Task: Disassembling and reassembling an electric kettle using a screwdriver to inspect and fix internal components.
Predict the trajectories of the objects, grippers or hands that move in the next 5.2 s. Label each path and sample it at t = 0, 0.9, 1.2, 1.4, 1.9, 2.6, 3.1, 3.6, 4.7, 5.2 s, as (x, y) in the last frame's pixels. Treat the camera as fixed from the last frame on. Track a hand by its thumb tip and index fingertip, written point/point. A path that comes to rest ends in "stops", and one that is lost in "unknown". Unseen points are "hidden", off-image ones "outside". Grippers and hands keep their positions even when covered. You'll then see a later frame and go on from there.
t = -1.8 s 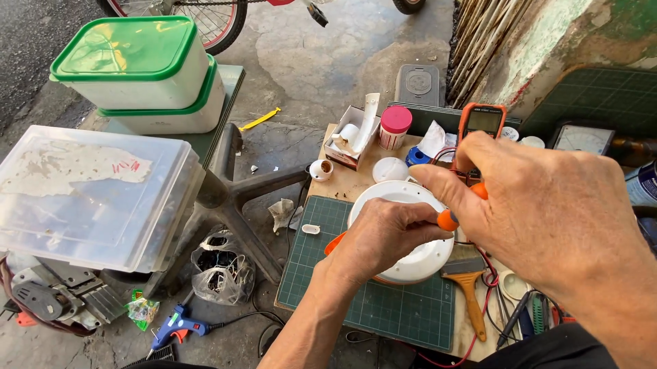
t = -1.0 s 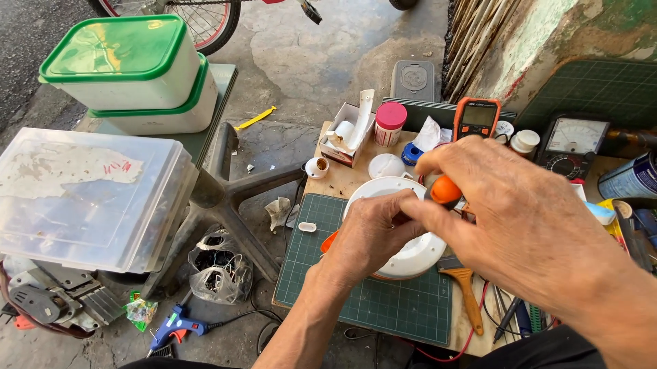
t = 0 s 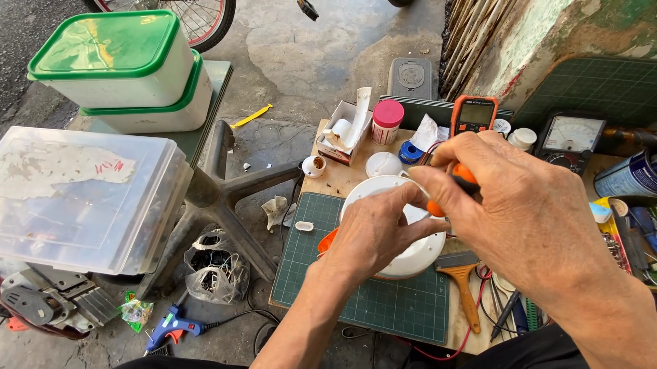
orange and dark blue screwdriver: (450, 195) (447, 202) (514, 175) hidden hidden hidden (436, 286) stops
orange electric kettle body: (378, 246) (379, 246) (381, 239) (385, 233) stops
round white kettle base cover: (393, 225) (392, 227) (395, 224) (391, 220) (391, 220) (391, 220) (388, 222) (396, 209) (349, 263) (331, 301)
left hand: (436, 222)/(422, 213) (414, 235)/(411, 229) (417, 225)/(406, 224) (338, 161)/(336, 158) (327, 183)/(328, 178) (322, 179)/(319, 172) (390, 277)/(335, 194) (395, 261)/(345, 174) (291, 241)/(308, 213) (252, 272)/(284, 242)
right hand: (423, 180)/(441, 172) (464, 208)/(447, 180) (537, 175)/(529, 148) unknown

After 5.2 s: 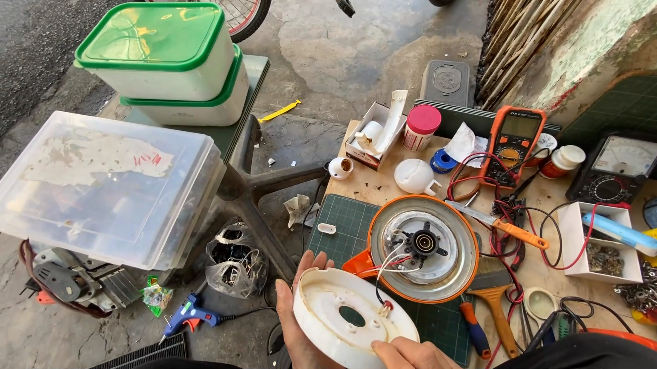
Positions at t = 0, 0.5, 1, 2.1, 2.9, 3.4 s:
round white kettle base cover: (353, 319) (355, 307) (420, 242) (486, 183) (259, 240) (292, 172)
left hand: (278, 285)/(310, 253) (280, 281)/(325, 259) (397, 273)/(401, 261) (373, 296)/(378, 292) (263, 254)/(244, 247) (301, 189)/(288, 174)
right hand: outside/(369, 343) (392, 334)/(395, 290) (478, 238)/(468, 228) (541, 224)/(523, 211) (407, 325)/(384, 282) (530, 229)/(527, 210)

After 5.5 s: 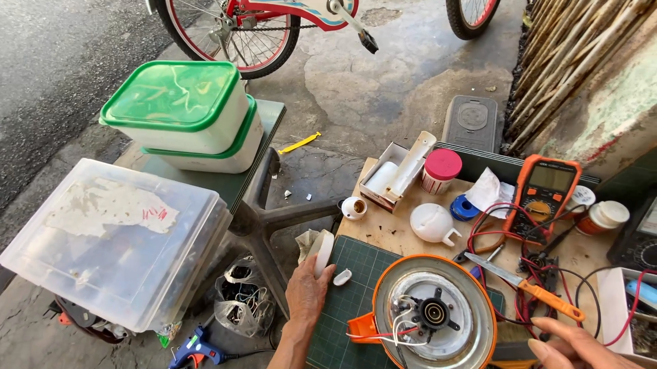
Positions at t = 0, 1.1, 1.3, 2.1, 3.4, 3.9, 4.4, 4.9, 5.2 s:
orange electric kettle body: (431, 315) (431, 315) (431, 315) (431, 315) (435, 321) (436, 322) (436, 317) (457, 321) (432, 336)
small white oval plastic piece: (342, 277) (380, 229) (397, 221) stops
left hand: (333, 266)/(318, 254) (381, 230)/(381, 234) (394, 218)/(389, 218) (392, 323)/(398, 309) (394, 332)/(401, 318) (379, 329)/(377, 299) (337, 345)/(367, 344) (363, 316)/(374, 312) (415, 337)/(423, 312)
right hand: (533, 345)/(532, 320) (535, 363)/(533, 348) (535, 367)/(537, 345) (469, 368)/(462, 331) outside/(462, 337) outside/(462, 339) outside/(463, 335) outside/(497, 358) outside

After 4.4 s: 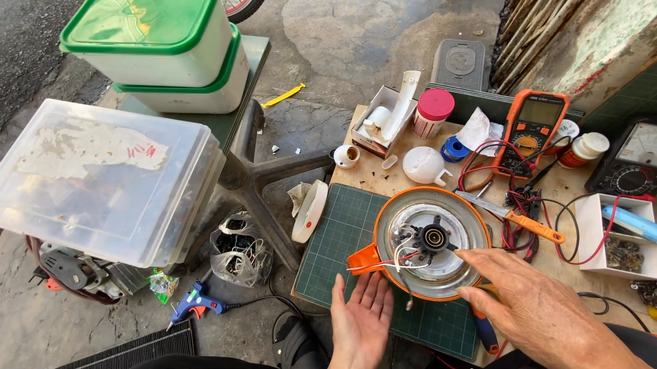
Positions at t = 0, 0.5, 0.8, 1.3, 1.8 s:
orange electric kettle body: (430, 244) (449, 245) (433, 250) (374, 229) (378, 233)
left hand: (338, 276)/(366, 274) (363, 246)/(372, 243) (420, 246)/(425, 228) (424, 281)/(419, 269) (429, 288)/(424, 274)
right hand: (465, 292)/(457, 254) (485, 308)/(486, 273) (513, 335)/(513, 320) (492, 307)/(492, 284) (623, 287)/(587, 278)

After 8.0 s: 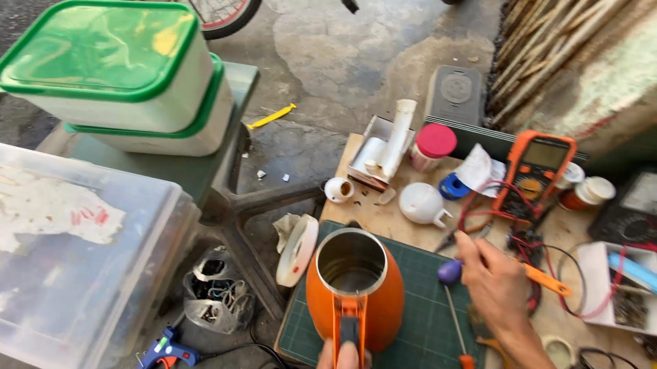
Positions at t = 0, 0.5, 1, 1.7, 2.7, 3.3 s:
orange and dark blue screwdriver: (463, 348) (463, 361) outside outside outside outside
orange electric kettle body: (354, 292) (401, 279) (400, 293) (401, 291) (411, 293) (425, 309)
left hand: (341, 334)/(354, 336) (445, 340)/(434, 323) (432, 345)/(447, 335) (447, 348)/(453, 344) (474, 364)/(472, 360) outside
right hand: (460, 238)/(469, 273) (453, 366)/(457, 336) outside outside outside outside

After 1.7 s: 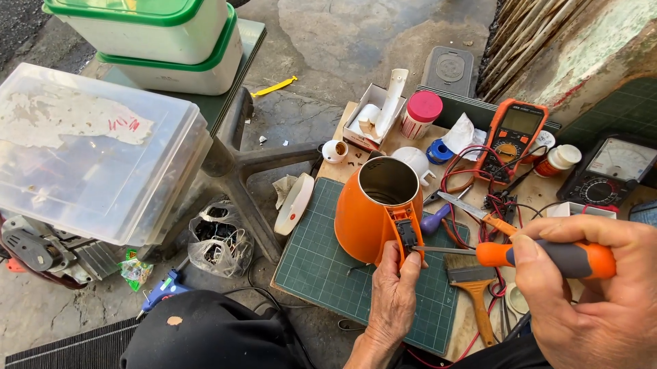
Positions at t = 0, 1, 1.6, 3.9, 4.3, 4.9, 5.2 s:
orange and dark blue screwdriver: (508, 255) (512, 278) (543, 346) hidden (450, 365) (464, 362) (514, 343)
orange electric kettle body: (378, 212) (388, 218) (398, 230) (338, 247) (340, 244) (344, 244) (347, 231)
left hand: (412, 254)/(419, 256) (435, 269)/(435, 272) (454, 291)/(464, 279) (384, 284)/(389, 282) (393, 283)/(396, 280) (398, 284)/(398, 282) (394, 251)/(393, 249)
right hand: (523, 237)/(549, 231) (497, 278)/(540, 264) (552, 351)/(520, 325) unknown

